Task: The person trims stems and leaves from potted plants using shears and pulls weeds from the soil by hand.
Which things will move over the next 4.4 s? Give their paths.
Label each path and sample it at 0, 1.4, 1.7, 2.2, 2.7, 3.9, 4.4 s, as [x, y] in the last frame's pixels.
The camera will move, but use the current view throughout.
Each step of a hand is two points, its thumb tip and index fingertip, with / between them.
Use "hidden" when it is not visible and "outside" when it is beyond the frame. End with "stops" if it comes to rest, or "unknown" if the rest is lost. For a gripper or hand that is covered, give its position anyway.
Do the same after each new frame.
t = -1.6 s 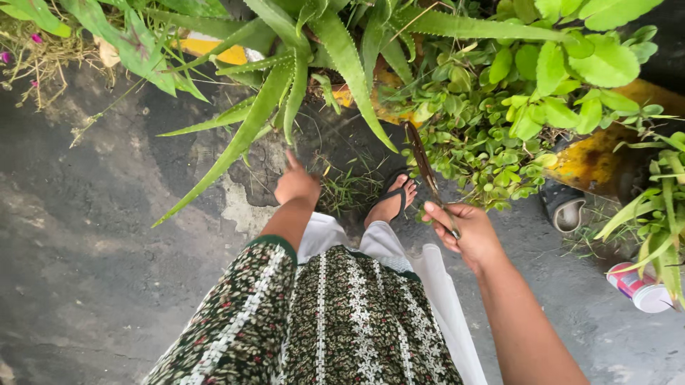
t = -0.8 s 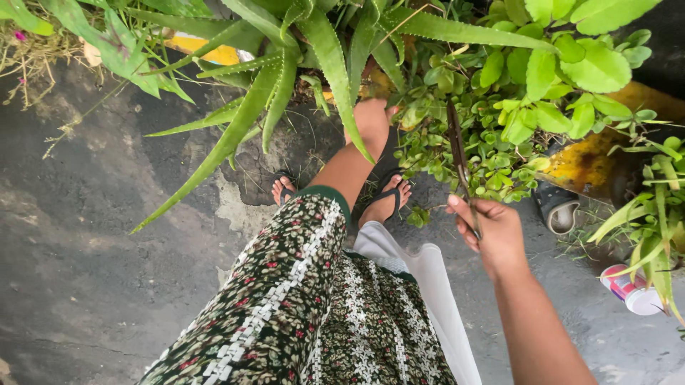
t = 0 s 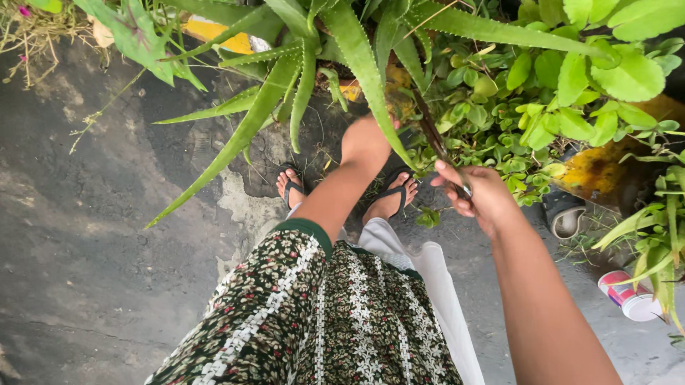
rusty metal shears: [440, 150] [450, 214] [437, 171] [440, 177] [433, 142] [455, 156] [448, 199]
green grassy weed sprig: hidden [378, 157] [372, 155] [344, 161] [320, 160] [322, 170] [244, 174]
left hand: [396, 122]/[389, 125] [369, 167]/[360, 170] [364, 164]/[356, 168] [328, 167]/[322, 170] [296, 183]/[295, 184] [296, 186]/[296, 184] [240, 188]/[240, 187]
right hand: [439, 165]/[438, 186] [454, 230]/[445, 250] [435, 179]/[435, 201] [440, 193]/[441, 216] [427, 128]/[429, 155] [442, 158]/[449, 179] [436, 208]/[447, 223]

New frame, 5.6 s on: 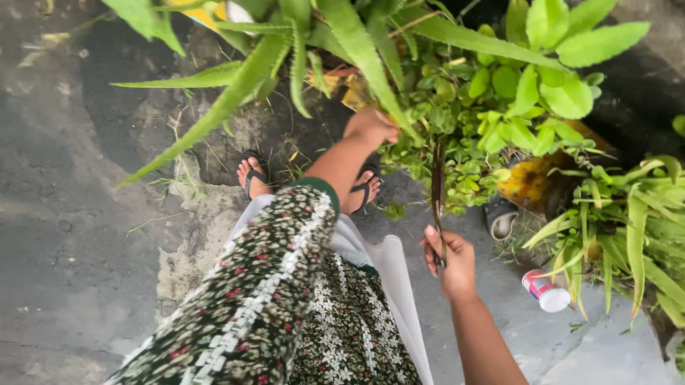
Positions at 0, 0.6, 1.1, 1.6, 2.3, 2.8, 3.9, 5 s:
rusty metal shears: [438, 209] [417, 209] [403, 190] [401, 177] [396, 191] [485, 217] [540, 304] outside
left hand: [399, 129]/[395, 135] [359, 165]/[364, 167] [351, 177]/[357, 172] [338, 177]/[339, 174] [288, 143]/[238, 123] [385, 159]/[376, 154] [404, 274]/[401, 248] unknown
right hand: [430, 231]/[425, 246] [413, 225]/[415, 244] [399, 202]/[404, 222] [393, 189]/[404, 207] [392, 215]/[404, 229] [468, 230]/[459, 246] [521, 332]/[510, 347] outside

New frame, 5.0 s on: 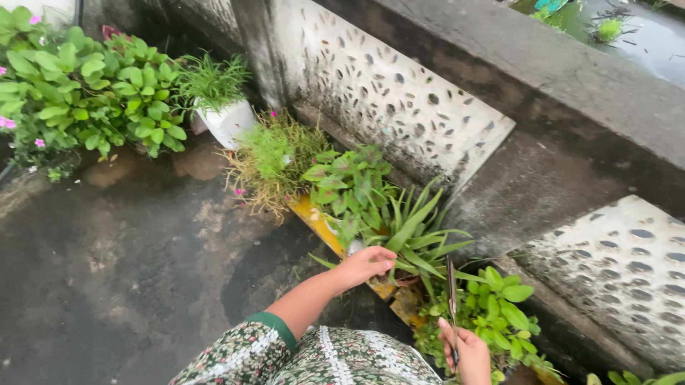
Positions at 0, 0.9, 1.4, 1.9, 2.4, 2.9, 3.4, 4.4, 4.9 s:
rusty metal shears: [452, 308] [388, 225] [395, 191] [420, 191] [430, 196] [384, 208] [371, 203] [353, 202] [368, 204]
thin dry twig: hidden hidden hidden hidden hidden [317, 187] [307, 197] [221, 133] [173, 181]
left hand: [390, 266]/[394, 260] [328, 218]/[334, 213] [351, 187]/[348, 182] [371, 161]/[353, 155] [351, 156]/[353, 162] [314, 164]/[323, 173] [305, 171]/[312, 180] [261, 162]/[269, 168] [218, 172]/[211, 187]
right hand: [443, 324]/[441, 341] [383, 246]/[389, 262] [393, 211]/[403, 225] [417, 209]/[426, 224] [427, 214]/[429, 227] [385, 210]/[386, 225] [375, 201]/[373, 218] [358, 206]/[361, 218] [372, 209]/[375, 222]

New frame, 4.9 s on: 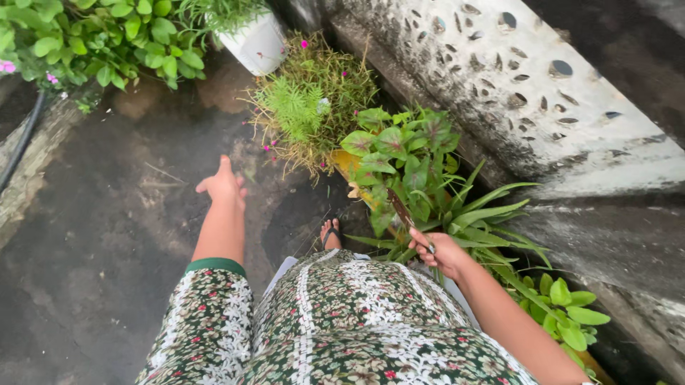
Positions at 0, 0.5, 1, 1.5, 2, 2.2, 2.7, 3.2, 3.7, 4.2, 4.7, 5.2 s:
rusty metal shears: [408, 221] [413, 222] [446, 204] [440, 165] [422, 142] [419, 144] [411, 135] [401, 138] [401, 152] [450, 148] [474, 162] [472, 162]
left hand: [220, 160]/[213, 174] [332, 164]/[332, 163] [415, 130]/[403, 111] [409, 112]/[407, 111] [399, 111]/[400, 109] [394, 107]/[393, 107] [398, 111]/[399, 109] [340, 100]/[339, 100] [297, 149]/[270, 166] [381, 138]/[367, 126] [428, 163]/[418, 141] [413, 178]/[401, 167]
right hand: [413, 231]/[413, 247] [418, 239]/[416, 255] [442, 226]/[437, 233] [431, 188]/[447, 193] [419, 163]/[436, 163] [417, 167]/[435, 167] [410, 156]/[422, 155] [401, 157]/[413, 161] [398, 169]/[410, 174] [442, 167]/[454, 173] [465, 179]/[478, 183] [465, 181]/[475, 182]

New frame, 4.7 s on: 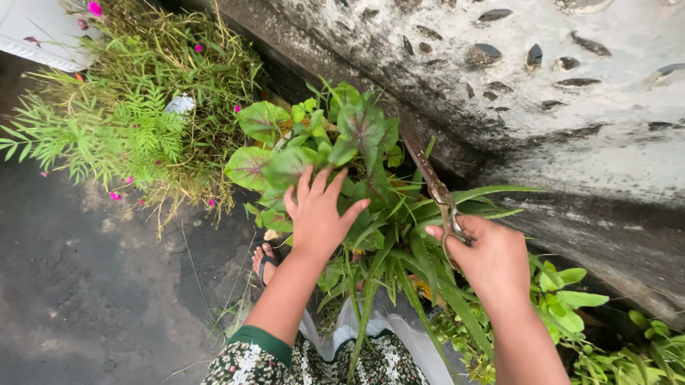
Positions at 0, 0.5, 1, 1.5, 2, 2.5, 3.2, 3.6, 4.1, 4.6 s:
rusty metal shears: [439, 192] [434, 192] [376, 189] [418, 182] [428, 181] [427, 179] [425, 179] [421, 175] [425, 175] [428, 171]
left hand: [366, 203]/[341, 167] [350, 222]/[329, 206] [354, 234]/[336, 215] [350, 216]/[328, 203] [306, 168]/[287, 174] [283, 168]/[283, 164] [289, 169]/[295, 158] [333, 180]/[309, 147] [307, 195]/[303, 160] [283, 191]/[281, 161]
right hand: [432, 230]/[452, 224] [432, 233]/[447, 224] [377, 222]/[403, 219] [408, 210]/[432, 211] [419, 210]/[441, 213] [419, 207]/[440, 207] [416, 209]/[438, 208] [414, 208]/[431, 207] [419, 206]/[435, 202] [423, 203]/[439, 198]

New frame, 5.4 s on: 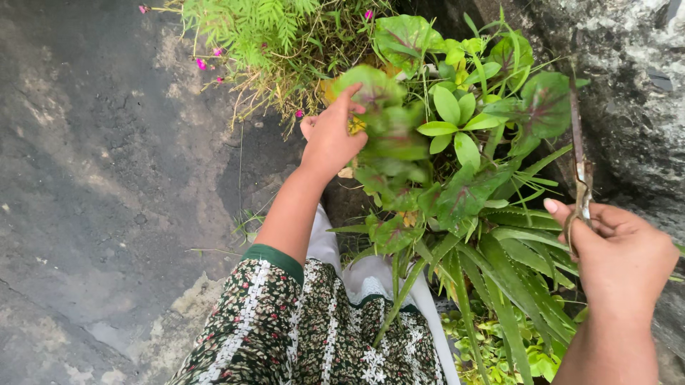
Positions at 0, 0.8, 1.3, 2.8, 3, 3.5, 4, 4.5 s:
rusty metal shears: [581, 171] [610, 188] [628, 217] [630, 244] [617, 239] [617, 231] [613, 228] [563, 219]
left hand: [361, 139]/[359, 87] [430, 124]/[426, 101] [484, 197]/[508, 186] [546, 185]/[535, 146] [524, 190]/[514, 175] [512, 183]/[499, 158] [501, 152]/[488, 102] [478, 114]/[477, 108]
right hand: [556, 208]/[571, 208] [580, 218]/[588, 229] [599, 249]/[611, 254] [602, 278]/[605, 281] [591, 276]/[596, 277] [593, 265]/[604, 261] [591, 261]/[604, 260] [552, 252]/[578, 250]

